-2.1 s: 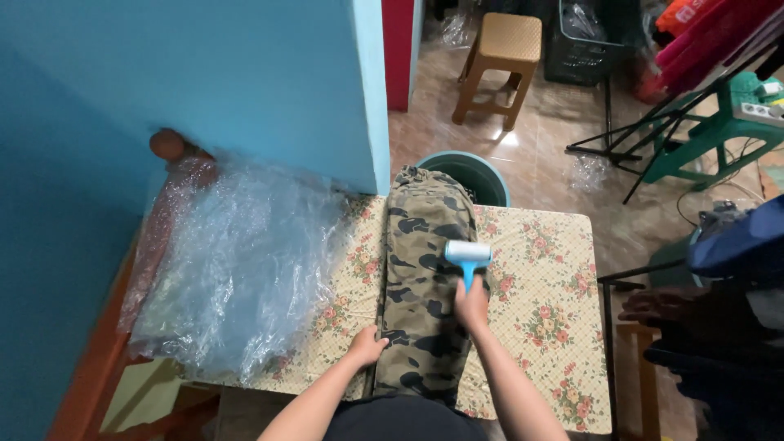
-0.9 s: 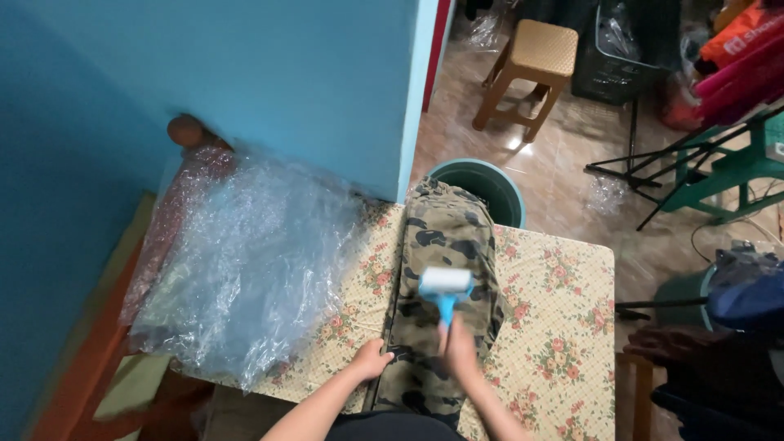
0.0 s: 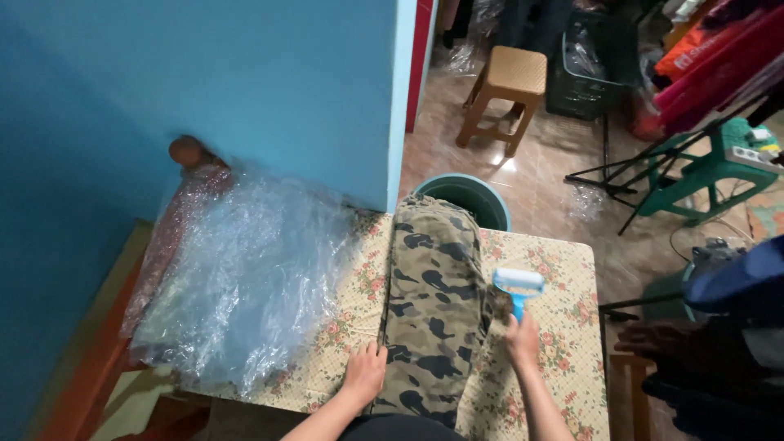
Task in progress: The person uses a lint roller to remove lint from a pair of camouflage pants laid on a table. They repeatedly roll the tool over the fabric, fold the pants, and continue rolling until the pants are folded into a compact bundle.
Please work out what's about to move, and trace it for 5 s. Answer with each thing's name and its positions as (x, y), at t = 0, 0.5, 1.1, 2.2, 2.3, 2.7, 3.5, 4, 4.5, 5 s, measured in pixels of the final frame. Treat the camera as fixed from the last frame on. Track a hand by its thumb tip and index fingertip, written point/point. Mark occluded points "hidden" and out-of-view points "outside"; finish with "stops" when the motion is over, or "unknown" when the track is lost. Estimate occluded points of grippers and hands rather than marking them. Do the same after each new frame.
blue lint roller: (518, 293) (537, 322) (537, 322) (537, 322) (537, 322) (537, 322) (537, 322) (500, 309) (478, 238) (429, 310)
left hand: (374, 366)/(382, 355) (386, 369)/(374, 365) (389, 372)/(376, 376) (378, 379)/(363, 383) (378, 379)/(365, 382) (386, 381)/(384, 375) (397, 361)/(390, 358) (396, 362)/(387, 364) (393, 362)/(387, 360) (392, 359)/(383, 357)
right hand: (513, 316)/(513, 320) (460, 358)/(474, 354) (441, 366)/(462, 379) (448, 379)/(471, 394) (449, 380)/(471, 396) (450, 381)/(464, 387) (493, 358)/(506, 349) (492, 333)/(493, 333) (473, 250)/(478, 258) (433, 342)/(433, 334)

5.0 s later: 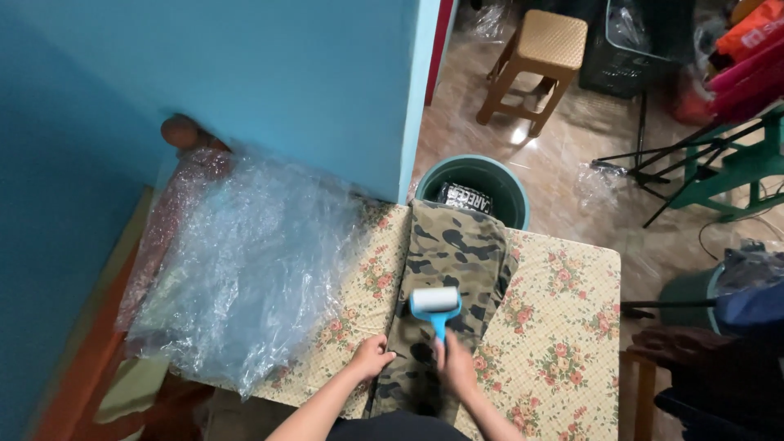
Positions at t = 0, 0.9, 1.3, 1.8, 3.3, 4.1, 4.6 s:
camouflage pants: (443, 294) (442, 303) (440, 307) (437, 305) (436, 309) (441, 298) (439, 308)
blue lint roller: (436, 312) (422, 267) (451, 234) (551, 341) (546, 341) (435, 327) (504, 225)
left hand: (395, 353)/(385, 352) (397, 356)/(378, 361) (391, 382)/(374, 381) (385, 375)/(373, 378) (393, 372)/(380, 350) (405, 392)/(427, 377) (396, 396)/(429, 378)
right hand: (438, 342)/(438, 332) (424, 294)/(425, 298) (448, 256)/(452, 257) (536, 363)/(543, 362) (503, 371)/(519, 373) (430, 356)/(436, 353) (494, 239)/(502, 247)

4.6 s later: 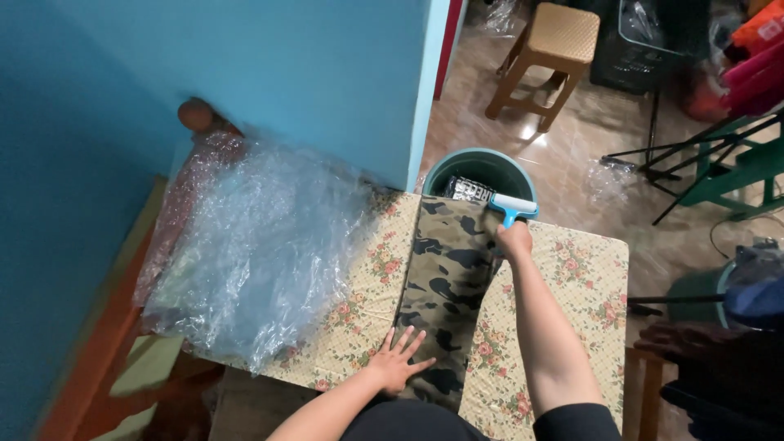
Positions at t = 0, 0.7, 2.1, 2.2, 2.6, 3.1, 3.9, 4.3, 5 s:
blue lint roller: (511, 212) (447, 204) (549, 320) (548, 325) stops
left hand: (402, 375)/(435, 359) (419, 393)/(434, 359) (401, 357)/(397, 338) (402, 353)/(395, 330) (398, 348)/(391, 343) (396, 356)/(397, 363) (399, 373)/(381, 380) (404, 382)/(400, 381) (409, 341)/(407, 334)
right hand: (501, 225)/(508, 235) (443, 227)/(447, 233) (532, 343)/(548, 341) (522, 354)/(530, 354) (441, 354)/(448, 346) (426, 370)/(427, 361) (442, 375)/(454, 387) (447, 377)/(469, 388) (455, 346)/(452, 342)

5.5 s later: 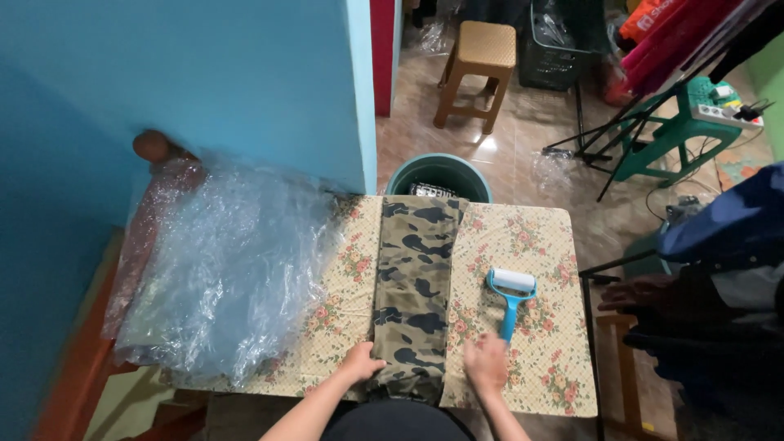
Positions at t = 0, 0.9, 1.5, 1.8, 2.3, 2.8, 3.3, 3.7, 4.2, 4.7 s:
blue lint roller: (511, 295) (440, 229) (421, 299) (429, 208) (392, 288) (427, 208) (426, 313) (450, 242) (439, 268) (496, 268)
left hand: (388, 361)/(379, 353) (388, 318)/(377, 285) (385, 311)/(378, 280) (384, 311)/(377, 280) (384, 319)/(382, 317) (388, 321)/(381, 315) (387, 319)/(381, 317) (388, 331)/(380, 331) (385, 346)/(377, 341) (370, 362)/(368, 363)
right hand: (470, 341)/(476, 344) (434, 253)/(441, 253) (422, 325)/(426, 313) (426, 228)/(429, 234) (393, 320)/(400, 308) (424, 228)/(434, 229) (424, 344)/(430, 342) (438, 263)/(450, 263) (431, 292)/(436, 286) (486, 289)/(487, 301)

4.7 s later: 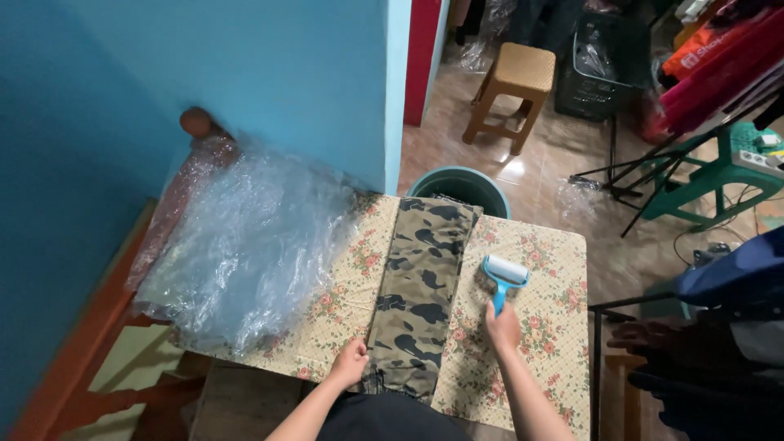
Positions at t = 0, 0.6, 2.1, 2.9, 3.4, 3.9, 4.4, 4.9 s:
camouflage pants: (418, 296) (416, 297) (424, 290) (420, 291) (422, 275) (419, 280) (416, 283) (419, 276)
blue lint roller: (503, 282) (503, 297) (504, 295) (428, 212) (401, 300) (401, 279) (438, 264) (428, 322)
left hand: (366, 356)/(364, 356) (376, 363)/(363, 365) (389, 344)/(375, 341) (383, 342)/(375, 309) (382, 342)/(365, 287) (386, 347)/(363, 302) (387, 347)/(378, 293) (394, 341)/(394, 290)
right hand: (490, 300)/(490, 313) (431, 351)/(439, 353) (495, 321)/(503, 320) (425, 229)/(432, 234) (399, 334)/(405, 323) (390, 316)/(400, 309) (425, 287)/(434, 288) (424, 355)/(431, 355)

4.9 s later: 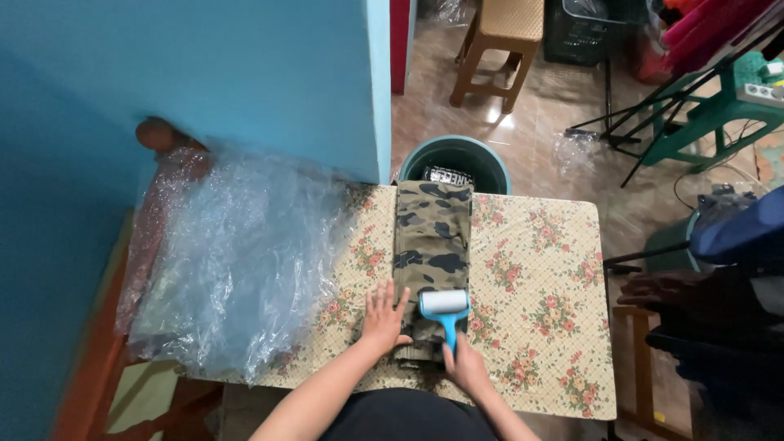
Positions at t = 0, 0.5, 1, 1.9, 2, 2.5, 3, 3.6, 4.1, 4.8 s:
camouflage pants: (431, 269) (429, 274) (432, 273) (432, 297) (433, 291) (433, 279) (427, 258) (431, 276) (436, 256) (434, 261)
blue lint roller: (446, 315) (477, 215) (513, 290) stops
left hand: (414, 341)/(407, 287) (414, 373)/(425, 324) (403, 341)/(409, 344) (429, 321)/(447, 332) (445, 331)/(449, 306) (388, 342)/(420, 316) (401, 302)/(395, 296) (406, 330)/(395, 326) (404, 282)/(400, 264) (395, 316)/(388, 301)
right hand: (445, 347)/(452, 346) (468, 235)/(467, 244) (489, 332)/(509, 309) (455, 391)/(445, 399) (452, 396)/(440, 402) (460, 368)/(455, 361) (440, 308)/(451, 286) (441, 348)/(454, 338) (446, 291)/(447, 273) (459, 314)/(463, 314)

